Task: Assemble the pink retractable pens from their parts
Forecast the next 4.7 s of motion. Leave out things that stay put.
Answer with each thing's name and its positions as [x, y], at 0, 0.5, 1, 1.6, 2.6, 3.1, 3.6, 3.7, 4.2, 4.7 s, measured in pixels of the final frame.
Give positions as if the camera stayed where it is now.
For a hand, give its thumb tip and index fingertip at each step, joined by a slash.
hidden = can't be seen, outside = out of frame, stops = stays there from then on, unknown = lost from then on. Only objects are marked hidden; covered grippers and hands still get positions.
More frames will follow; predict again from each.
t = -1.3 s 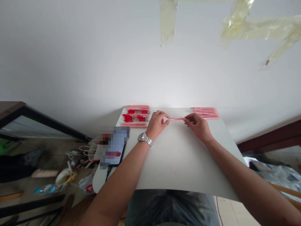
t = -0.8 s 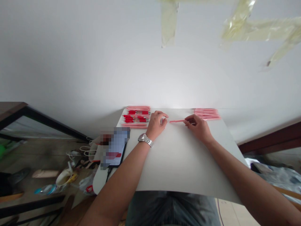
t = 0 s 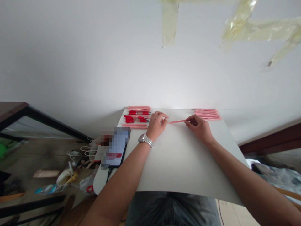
left hand: [165, 119]/[168, 118] [164, 120]/[167, 119] [164, 120]/[167, 120] [164, 119]/[167, 119] [164, 118]/[167, 118] [171, 121]/[172, 119] [171, 122]/[173, 120] [171, 122]/[173, 120] [171, 121]/[174, 119] [163, 116]/[165, 115]
right hand: [185, 122]/[187, 122] [186, 121]/[189, 121] [186, 120]/[189, 121] [185, 121]/[188, 121] [188, 119]/[188, 116] [185, 121]/[186, 119] [183, 124]/[182, 124] stops

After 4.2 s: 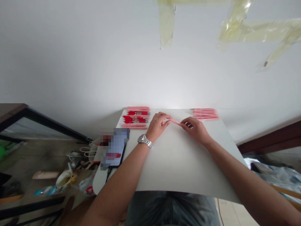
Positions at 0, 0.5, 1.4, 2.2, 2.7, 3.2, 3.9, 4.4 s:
left hand: [170, 121]/[172, 119] [162, 116]/[164, 115] [162, 115]/[163, 115] stops
right hand: [181, 124]/[181, 125] [182, 123]/[183, 124] [182, 124]/[183, 126] [183, 123]/[184, 125] [186, 119]/[189, 125] [186, 119]/[188, 126] [182, 123]/[181, 121] [182, 124]/[181, 123]

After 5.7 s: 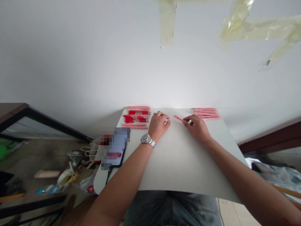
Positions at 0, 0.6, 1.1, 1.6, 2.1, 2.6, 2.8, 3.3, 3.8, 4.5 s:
left hand: [169, 121]/[169, 120] [170, 123]/[171, 122] [170, 122]/[171, 122] [169, 121]/[170, 120] [166, 115]/[166, 115] [166, 114]/[166, 116] [167, 115]/[167, 116] [169, 117]/[170, 116] stops

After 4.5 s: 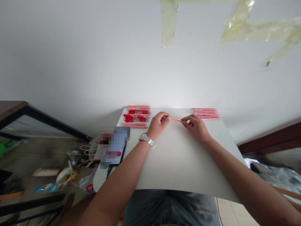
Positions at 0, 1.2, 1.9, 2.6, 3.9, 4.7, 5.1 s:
pink pen barrel: [177, 119] [177, 119] [176, 119] [180, 118] [182, 116] stops
left hand: [170, 117]/[170, 119] [171, 118]/[170, 118] [171, 117]/[173, 117] [170, 117]/[172, 116] [167, 124]/[166, 124] [169, 120]/[167, 120] [165, 115]/[165, 116]

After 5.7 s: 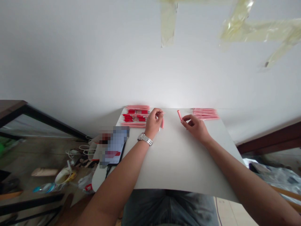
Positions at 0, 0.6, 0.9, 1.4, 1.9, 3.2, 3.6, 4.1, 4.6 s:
small pink pen plunger: [163, 112] [164, 113] [164, 113] [164, 113] [169, 116] [170, 116] [171, 116] hidden hidden
left hand: [163, 113]/[163, 114] [164, 113]/[164, 114] [164, 113]/[164, 112] [165, 112]/[163, 111] [169, 115]/[167, 114] [170, 116]/[169, 116] [171, 117]/[172, 116] stops

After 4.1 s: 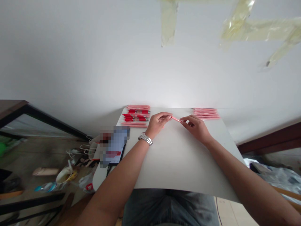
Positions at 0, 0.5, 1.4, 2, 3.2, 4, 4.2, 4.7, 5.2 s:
pink pen barrel: [177, 119] [176, 119] [179, 118] [184, 116] [186, 117] [187, 116] [184, 119] [188, 116] [186, 117]
left hand: [172, 117]/[172, 116] [172, 118]/[171, 118] [171, 117]/[171, 116] [166, 113]/[167, 115] [158, 112]/[160, 114] [160, 115]/[160, 117] [159, 115]/[160, 116] [161, 117]/[159, 119] [163, 119]/[159, 121]
right hand: [182, 122]/[180, 121] [182, 123]/[180, 121] [182, 123]/[182, 122] [183, 122]/[186, 121] [186, 120]/[189, 112] [187, 119]/[190, 112] [185, 121]/[186, 115] [188, 118]/[191, 110] [187, 119]/[190, 112]

